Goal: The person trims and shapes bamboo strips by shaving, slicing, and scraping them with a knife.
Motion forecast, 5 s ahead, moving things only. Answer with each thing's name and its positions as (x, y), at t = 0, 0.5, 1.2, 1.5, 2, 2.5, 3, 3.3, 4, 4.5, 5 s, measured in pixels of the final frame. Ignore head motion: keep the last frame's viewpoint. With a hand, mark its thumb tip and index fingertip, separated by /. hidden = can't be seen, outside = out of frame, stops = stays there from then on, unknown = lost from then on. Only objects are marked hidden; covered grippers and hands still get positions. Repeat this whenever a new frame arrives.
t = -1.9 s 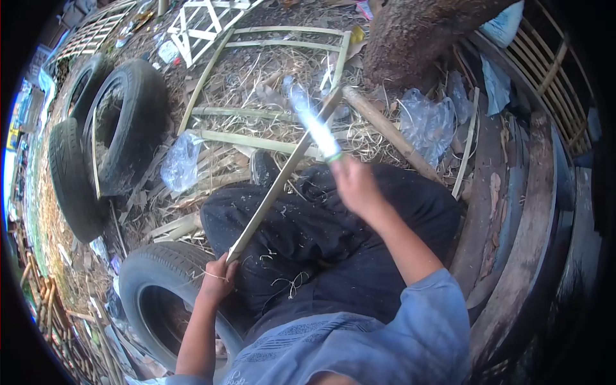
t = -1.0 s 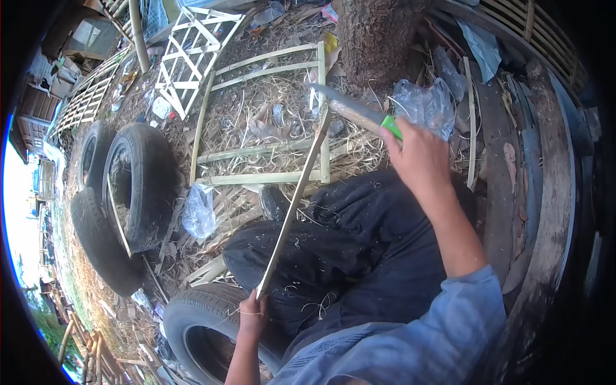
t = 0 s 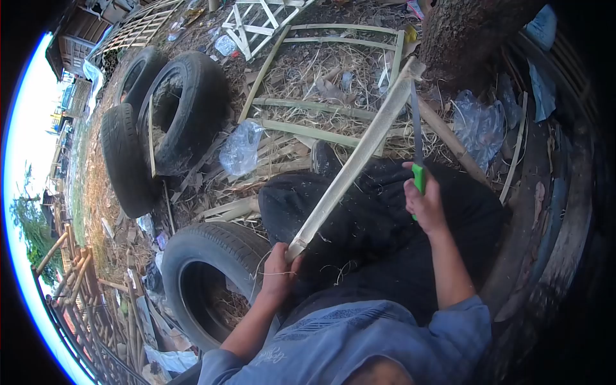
green-handled knife: (418, 144) (388, 124) (381, 121) (384, 117) (347, 156) (381, 117) (375, 122) (342, 149) (358, 130) (355, 136) (318, 203)
flat pale bamboo strip: (356, 162) (332, 176) (343, 173) (344, 175) (341, 175) (339, 174) (337, 173) (334, 172) stops
left hand: (301, 255)/(290, 250) (283, 254)/(277, 250) (284, 250)/(280, 244) stops
right hand: (405, 181)/(405, 169) (404, 150)/(399, 159) (396, 149)/(396, 157) (396, 144)/(396, 151) (365, 178)/(368, 180) (389, 146)/(386, 156) (388, 149)/(386, 156) (362, 168)/(366, 173) (367, 158)/(370, 165) (364, 164)/(367, 170) (333, 207)/(340, 207)

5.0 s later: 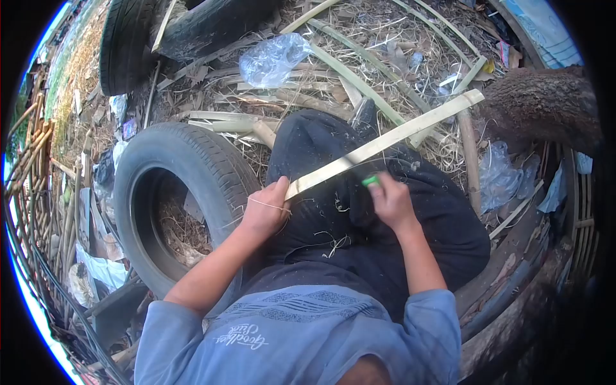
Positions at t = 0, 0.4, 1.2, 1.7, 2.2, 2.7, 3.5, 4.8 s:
green-handled knife: (356, 166) (331, 174) (312, 194) (344, 185) (425, 176) (457, 172) (421, 155) (427, 147)
flat pale bamboo strip: (379, 145) (373, 145) (370, 148) (368, 147) (381, 108) (437, 161) (386, 164) (379, 190)
left hand: (287, 197)/(283, 188) (289, 198)/(281, 192) (286, 199)/(280, 193) (287, 198)/(278, 194) (312, 191)/(321, 219) (379, 230)/(382, 249) (344, 158)/(383, 130) (351, 171)/(370, 150)
right hand: (373, 180)/(376, 182) (351, 200)/(354, 201) (327, 218)/(327, 220) (336, 219)/(342, 218) (386, 202)/(397, 203) (410, 191)/(426, 193) (382, 214)/(402, 199) (405, 223)/(409, 199)

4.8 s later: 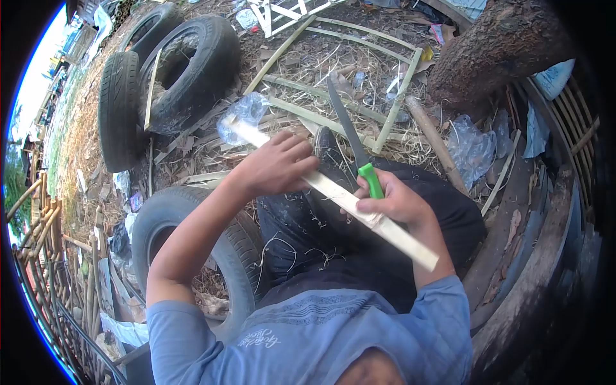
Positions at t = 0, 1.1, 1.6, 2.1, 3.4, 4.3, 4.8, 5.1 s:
green-handled knife: (354, 142) (374, 140) (370, 136) (372, 134) (374, 133) (371, 134) (377, 131) (378, 129)
flat pale bamboo strip: (329, 189) (318, 179) stops
left hand: (305, 183)/(313, 162) (290, 220)/(285, 223) stops
right hand: (358, 207)/(357, 188) (381, 158)/(380, 173) (377, 154)/(375, 166) (380, 151)/(376, 163) (379, 153)/(374, 165) (384, 148)/(378, 160) stops

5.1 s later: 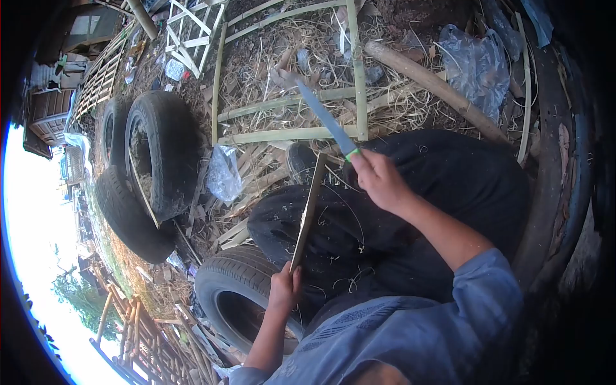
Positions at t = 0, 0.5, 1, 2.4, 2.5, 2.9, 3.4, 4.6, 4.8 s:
green-handled knife: (336, 132) (327, 151) (335, 134) (326, 152) (327, 153) (314, 187) (311, 210) stops
right hand: (351, 155)/(355, 170) (345, 170)/(353, 181) (351, 159)/(354, 172) (346, 169)/(351, 179) (346, 170)/(352, 179) (335, 201)/(346, 208) (333, 224)/(345, 231) (332, 226)/(339, 228) (337, 216)/(346, 221)

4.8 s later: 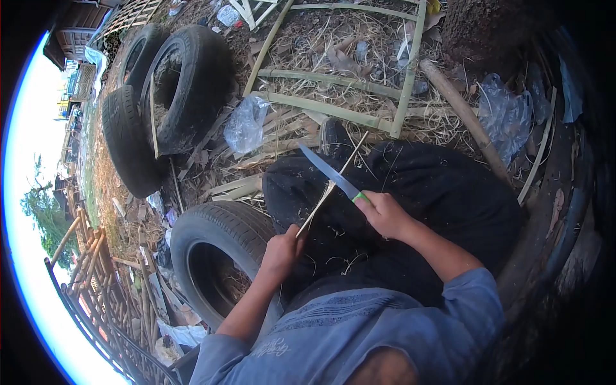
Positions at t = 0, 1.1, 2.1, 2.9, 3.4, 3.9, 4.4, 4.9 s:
green-handled knife: (340, 180) (415, 143) (464, 141) (427, 126) (413, 126) (418, 125) (401, 132) (421, 118)
flat pale bamboo strip: (326, 194) (330, 219) (356, 200) (338, 188) stops
left hand: (306, 236)/(297, 236) (323, 238)/(308, 235) (305, 236)/(302, 233) (293, 235)/(280, 230) stops
right hand: (362, 190)/(365, 200) (380, 176)/(396, 173) (427, 163)/(436, 172) (437, 148)/(434, 162) (426, 147)/(424, 164) (430, 141)/(426, 159) (416, 151)/(416, 169) (431, 138)/(428, 156)

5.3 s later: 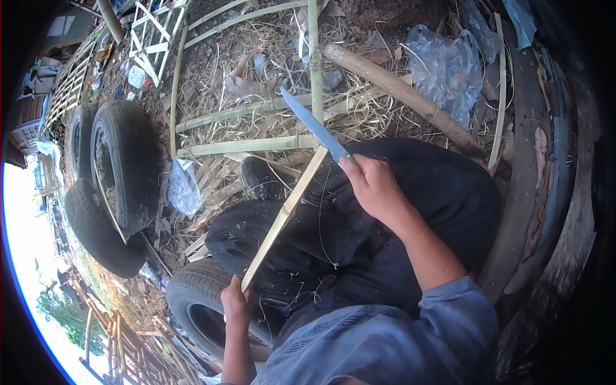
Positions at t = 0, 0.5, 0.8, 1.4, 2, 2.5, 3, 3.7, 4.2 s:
green-handled knife: (325, 138) (326, 139) (326, 138) (331, 143) stops
right hand: (343, 158)/(353, 174) (344, 159)/(354, 176) (344, 159)/(354, 176) (348, 163)/(357, 179) (353, 169)/(361, 184) (352, 170)/(362, 191) (352, 169)/(361, 188) stops

